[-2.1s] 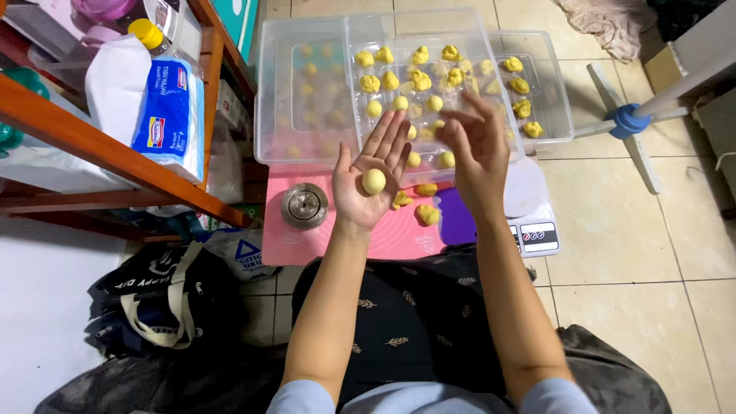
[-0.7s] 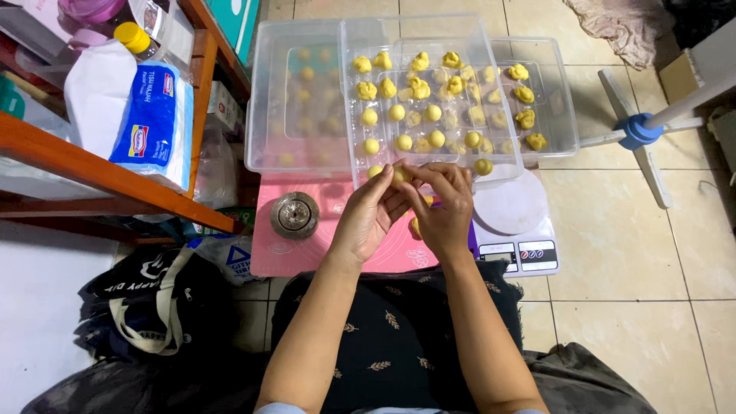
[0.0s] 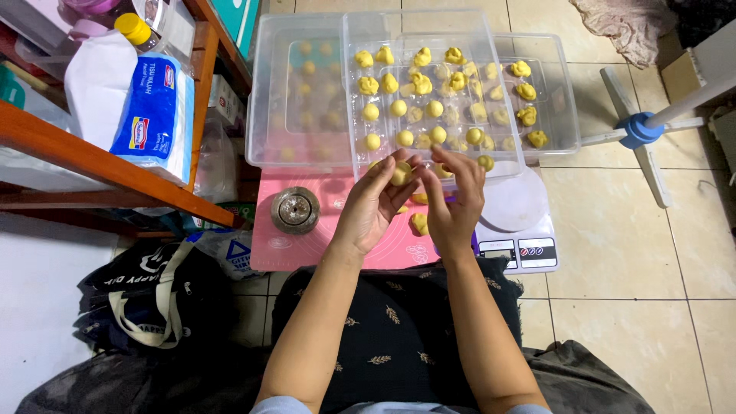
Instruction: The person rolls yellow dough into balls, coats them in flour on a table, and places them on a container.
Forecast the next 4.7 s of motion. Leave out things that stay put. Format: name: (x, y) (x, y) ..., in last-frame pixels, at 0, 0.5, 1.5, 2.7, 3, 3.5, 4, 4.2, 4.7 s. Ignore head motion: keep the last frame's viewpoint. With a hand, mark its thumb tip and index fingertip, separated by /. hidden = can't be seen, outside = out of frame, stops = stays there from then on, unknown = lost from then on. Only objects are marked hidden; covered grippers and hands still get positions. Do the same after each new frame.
yellow dough ball: (400, 174) (400, 164) (400, 156) hidden hidden (351, 221) (471, 107) (468, 109) (472, 144)
left hand: (392, 159)/(405, 150) (397, 162)/(404, 147) (377, 155)/(398, 135) (263, 126)/(297, 112) (313, 125)/(321, 120) (357, 162)/(355, 146) (361, 168)/(351, 164) (365, 163)/(341, 157) (421, 181)/(425, 204)
right hand: (422, 169)/(431, 149) (405, 172)/(411, 167) (423, 161)/(430, 148) (350, 221)/(349, 224) (348, 224)/(349, 226) (382, 215)/(381, 203) (479, 107)/(477, 94) (472, 115)/(473, 108) (469, 116)/(474, 104)

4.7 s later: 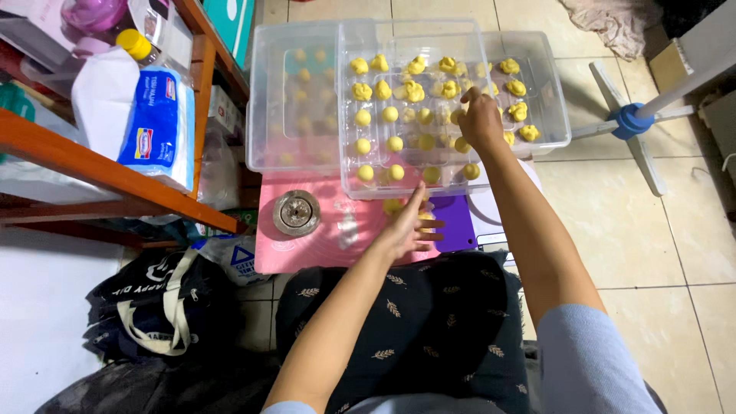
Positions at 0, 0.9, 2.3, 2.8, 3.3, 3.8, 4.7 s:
yellow dough ball: (362, 91) (362, 91) (362, 91) (362, 91) (362, 91) (364, 142) (354, 170)
clear plastic tray of dough balls: (416, 106) (404, 116) (427, 133) (405, 115) (411, 99) (413, 103) (410, 108)
left hand: (419, 179)/(423, 202) (361, 183)/(372, 189) (287, 155)/(321, 155) (368, 167)/(334, 156) (359, 171)/(348, 147) (348, 183)/(339, 168) (323, 129)/(350, 116)
right hand: (461, 115)/(466, 103) (550, 120)/(546, 120) (537, 177)/(498, 170) (445, 179)/(436, 182) (420, 173)/(405, 187) (369, 142)/(365, 131) (369, 179)/(361, 164)

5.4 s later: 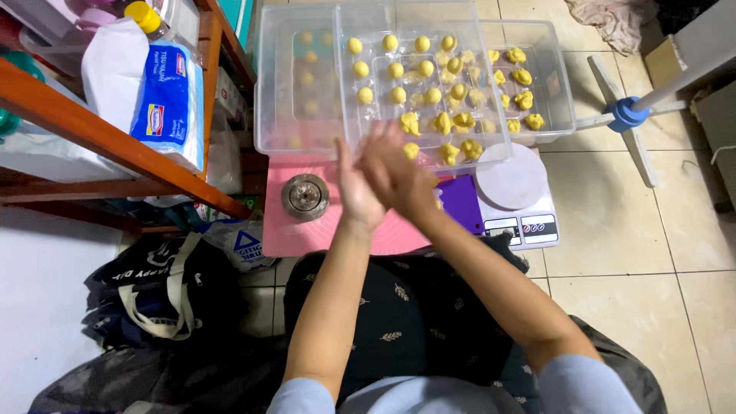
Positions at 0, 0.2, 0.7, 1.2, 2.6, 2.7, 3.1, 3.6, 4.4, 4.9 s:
yellow dough ball: hidden hidden hidden hidden hidden hidden (389, 175) (386, 177) (375, 194) (386, 177)
left hand: (334, 135)/(377, 118) (335, 134)/(386, 115) (364, 143)/(402, 138) (342, 137)/(394, 123) (339, 138)/(391, 115) (360, 137)/(416, 118) (341, 140)/(393, 114) (347, 123)/(399, 125) (352, 140)/(397, 125) (356, 140)/(406, 127)
right hand: (369, 171)/(369, 156) (341, 195)/(335, 180) (339, 195)/(335, 180) (366, 174)/(364, 166) (353, 201)/(351, 182) (368, 177)/(372, 153) (360, 167)/(372, 146) (370, 184)/(376, 157) (340, 198)/(348, 164) (367, 173)/(376, 138)

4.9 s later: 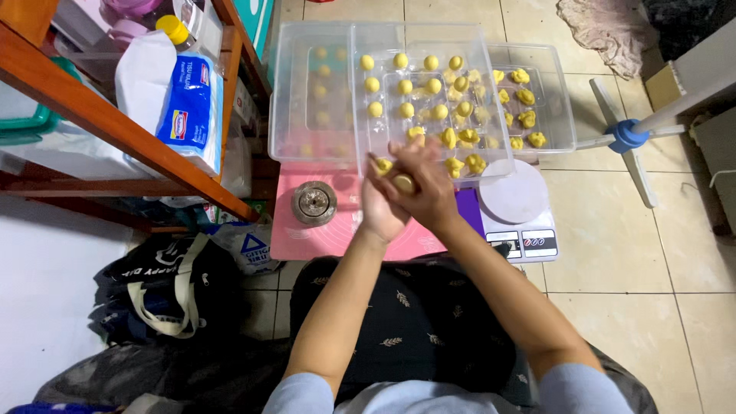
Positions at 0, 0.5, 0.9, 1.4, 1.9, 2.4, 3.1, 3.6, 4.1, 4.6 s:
yellow dough ball: (403, 183) (391, 206) (400, 188) (388, 202) (406, 181) (393, 195) (405, 182) (391, 204) (406, 183) (394, 195)
left hand: (369, 148)/(417, 138) (353, 151)/(403, 126) (363, 148)/(413, 132) (361, 148)/(416, 126) (365, 164)/(420, 136) (351, 151)/(399, 127) (373, 140)/(419, 140) (358, 152)/(406, 126) (365, 153)/(416, 136) (353, 150)/(405, 129)
right hand: (378, 180)/(389, 147) (367, 215)/(377, 186) (381, 197)/(388, 173) (355, 205)/(366, 173) (377, 173)/(392, 145) (386, 197)/(384, 177) (382, 179)/(389, 149) (361, 210)/(368, 182) (381, 173)/(389, 149) (377, 202)/(383, 182)

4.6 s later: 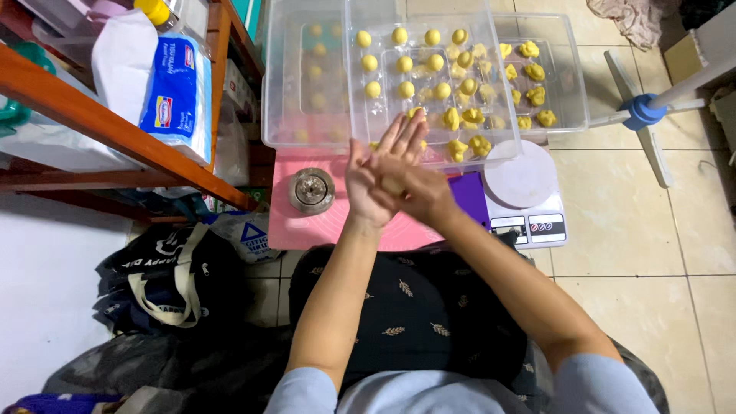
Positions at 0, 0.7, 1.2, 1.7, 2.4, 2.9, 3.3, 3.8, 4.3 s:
yellow dough ball: (392, 184) (402, 166) (389, 191) (376, 172) (394, 169) (416, 139) (416, 146) (417, 141) (421, 137)
left hand: (347, 137)/(402, 113) (374, 128)/(425, 112) (347, 136)/(399, 110) (343, 125)/(396, 98) (382, 137)/(389, 87) (411, 126)/(425, 130) (411, 131)/(426, 134) (408, 131)/(420, 121) (416, 135)/(423, 118)
right hand: (374, 191)/(380, 171) (376, 162)/(382, 136) (366, 198)/(366, 171) (453, 114)/(453, 95) (394, 182)/(395, 153) (408, 159)/(423, 121) (416, 152)/(423, 133) (442, 143)/(447, 109) (426, 141)/(434, 135)

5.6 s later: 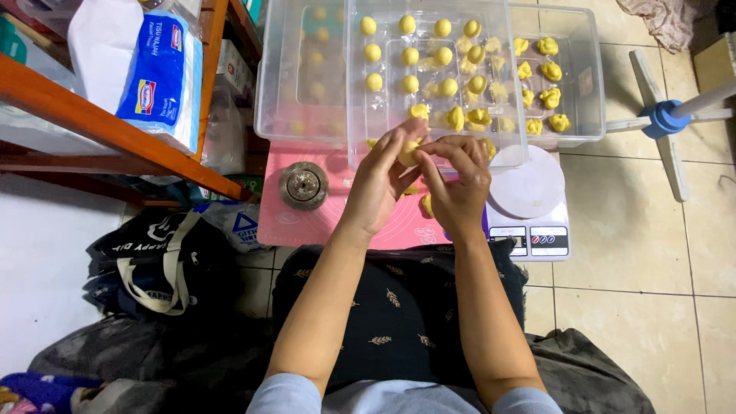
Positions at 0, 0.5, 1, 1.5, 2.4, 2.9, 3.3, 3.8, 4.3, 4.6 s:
yellow dough ball: (408, 152) (396, 149) (395, 146) (345, 190) hidden hidden (370, 111) (382, 114) stops
left hand: (397, 130)/(415, 119) (386, 124)/(413, 121) (388, 132)/(413, 121) (247, 118)/(280, 91) (265, 106)/(297, 84) (269, 102)/(297, 83) (236, 111)/(256, 87) (255, 105)/(276, 85) (266, 104)/(286, 85) (278, 100)/(297, 84)
right hand: (414, 153)/(420, 148) (387, 171)/(402, 138) (393, 160)/(408, 134) (355, 200)/(342, 180) (363, 216)/(357, 221) (354, 212)/(354, 210) (371, 118)/(362, 101) (384, 121)/(375, 110) (398, 97)/(390, 91) (416, 126)/(409, 112)

